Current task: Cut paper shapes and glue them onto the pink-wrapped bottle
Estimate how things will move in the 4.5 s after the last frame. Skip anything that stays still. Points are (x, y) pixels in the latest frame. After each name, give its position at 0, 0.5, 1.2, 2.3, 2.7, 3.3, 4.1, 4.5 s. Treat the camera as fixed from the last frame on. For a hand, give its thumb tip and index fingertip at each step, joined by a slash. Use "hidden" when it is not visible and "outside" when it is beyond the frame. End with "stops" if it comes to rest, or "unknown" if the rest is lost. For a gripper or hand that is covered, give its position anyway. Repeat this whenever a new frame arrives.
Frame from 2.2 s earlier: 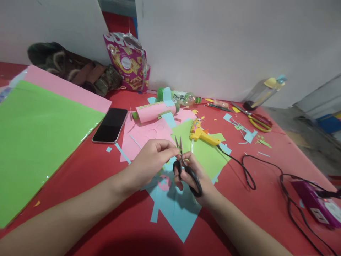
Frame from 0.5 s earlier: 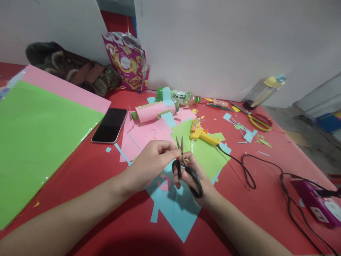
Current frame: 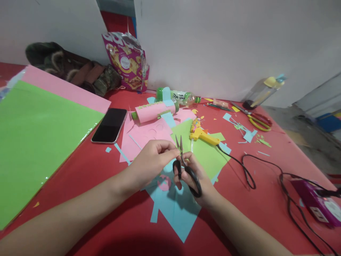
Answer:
black-handled scissors: (183, 164) (183, 164) (194, 152) (181, 167) (179, 171) (180, 169) (187, 161) (187, 158)
small green paper cutout: (180, 151) (179, 150) (181, 166) (171, 174) (170, 176) (170, 176) (175, 168) (175, 165)
left hand: (181, 151)/(180, 160) (181, 150)/(179, 160) (177, 170)/(174, 181) (169, 173)/(166, 181) (168, 174)/(164, 184) (168, 174)/(166, 182) (162, 162)/(160, 167) (159, 162)/(158, 166)
right hand: (182, 172)/(182, 162) (181, 173)/(182, 163) (182, 160)/(194, 148) (169, 176)/(180, 159) (167, 178)/(179, 160) (167, 178)/(179, 160) (177, 167)/(187, 152) (177, 164)/(187, 150)

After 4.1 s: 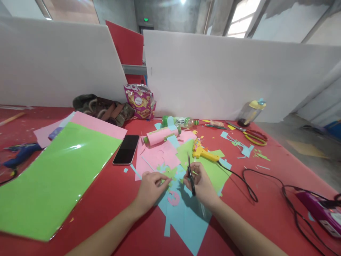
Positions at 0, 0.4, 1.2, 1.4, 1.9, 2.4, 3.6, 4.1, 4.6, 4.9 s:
pink paper scrap: (166, 154) (166, 154) (166, 154) (166, 154) (166, 154) (166, 154) (166, 154) (170, 157) (171, 155) (175, 152)
left hand: (170, 178)/(169, 183) (167, 178)/(166, 182) (170, 191)/(167, 195) (170, 197)/(167, 200) (167, 191)/(161, 195) (160, 195)/(155, 197) (158, 162)/(157, 162) (171, 162)/(167, 152) (170, 158)/(168, 154) (171, 152)/(169, 153)

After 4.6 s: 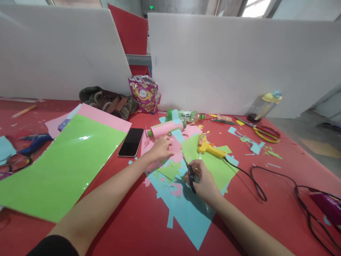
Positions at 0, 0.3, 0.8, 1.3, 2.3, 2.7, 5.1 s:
black-handled scissors: (190, 171) (193, 170) (200, 169) (198, 169) (199, 166) (210, 162) (187, 175)
pink paper scrap: (175, 149) (179, 146) (189, 167) (190, 175) (189, 184) (193, 171) (171, 160)
small green paper cutout: hidden hidden (189, 169) (189, 172) (188, 174) (197, 165) (179, 159)
left hand: (175, 153)/(172, 149) (175, 146)/(174, 147) (183, 166)/(185, 147) (190, 174)/(191, 155) (185, 166)/(184, 150) (193, 168)/(187, 174) (176, 157)/(166, 159)
right hand: (187, 176)/(190, 167) (189, 175)/(194, 163) (194, 171)/(202, 162) (193, 172)/(200, 162) (188, 172)/(199, 161) (199, 162)/(209, 158) (184, 178)/(187, 173)

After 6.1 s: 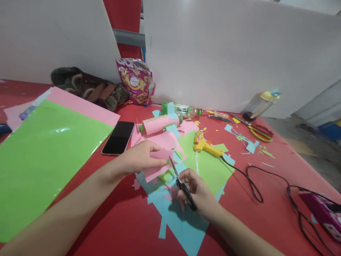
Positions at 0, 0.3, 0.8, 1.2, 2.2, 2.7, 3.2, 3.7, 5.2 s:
black-handled scissors: (180, 184) (180, 184) (180, 184) (179, 185) (173, 202) (190, 184) (184, 187) (199, 169) (187, 182)
pink paper scrap: (161, 162) (161, 164) (161, 167) (159, 166) (138, 181) (149, 169) (162, 195) (179, 166) (164, 142)
small green paper cutout: (168, 162) (170, 163) (171, 165) (168, 167) (148, 186) (160, 171) (171, 174) (181, 176) (171, 150)
left hand: (165, 161)/(152, 158) (167, 161)/(153, 158) (167, 164)/(155, 163) (165, 165)/(151, 162) (147, 182)/(137, 180) (157, 170)/(145, 165) (166, 192)/(160, 191) (180, 171)/(174, 168) (169, 149)/(161, 163)
right hand: (175, 192)/(180, 180) (177, 192)/(180, 180) (178, 193)/(179, 181) (175, 192)/(179, 182) (168, 217)/(171, 197) (183, 191)/(190, 174) (172, 197)/(186, 180) (185, 176)/(200, 168) (181, 188)/(188, 183)

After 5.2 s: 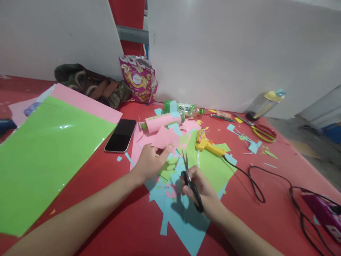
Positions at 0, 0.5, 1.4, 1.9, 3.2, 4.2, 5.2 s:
pink paper scrap: (166, 140) (171, 144) (172, 145) (177, 149) (174, 150) (180, 149) (186, 155)
small green paper cutout: (174, 148) (177, 153) (177, 154) (180, 161) (174, 162) (171, 155) (173, 159)
left hand: (172, 147)/(164, 161) (175, 152)/(173, 160) (176, 153)/(174, 159) (180, 161)/(169, 173) (172, 164)/(173, 170) (169, 155)/(161, 158) (172, 159)/(165, 164)
right hand: (184, 187)/(191, 181) (185, 182)/(188, 184) (186, 182)/(189, 184) (188, 181)/(191, 181) (179, 190)/(190, 187) (178, 188)/(189, 185) (182, 187)/(189, 184)

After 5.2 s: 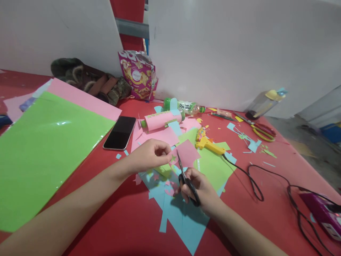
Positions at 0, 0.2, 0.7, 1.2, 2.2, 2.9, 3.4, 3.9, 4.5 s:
black-handled scissors: (185, 178) (185, 179) (184, 178) (185, 178) (184, 178) (190, 170) (197, 171) stops
pink paper scrap: (186, 154) (186, 156) (188, 163) (188, 165) (185, 165) (188, 160) stops
small green paper cutout: (173, 157) (172, 156) (173, 157) (173, 157) (171, 152) (173, 155) (180, 177) (182, 176) (183, 171)
small pink paper cutout: hidden hidden hidden hidden hidden (175, 154) (182, 175) (183, 175) (185, 171)
left hand: (172, 157)/(165, 162) (173, 154)/(167, 160) (173, 156)/(168, 162) (173, 157)/(169, 162) (171, 151)/(166, 156) (172, 154)/(167, 159) (180, 175)/(174, 181) (181, 173)/(179, 180) (184, 168)/(178, 178)
right hand: (182, 185)/(188, 182) (181, 185)/(190, 183) (183, 186)/(187, 185) (183, 186)/(187, 186) (178, 186)/(190, 183) (194, 173)/(191, 174) (183, 177)/(197, 170) (186, 173)/(200, 169) (187, 174)/(200, 170)

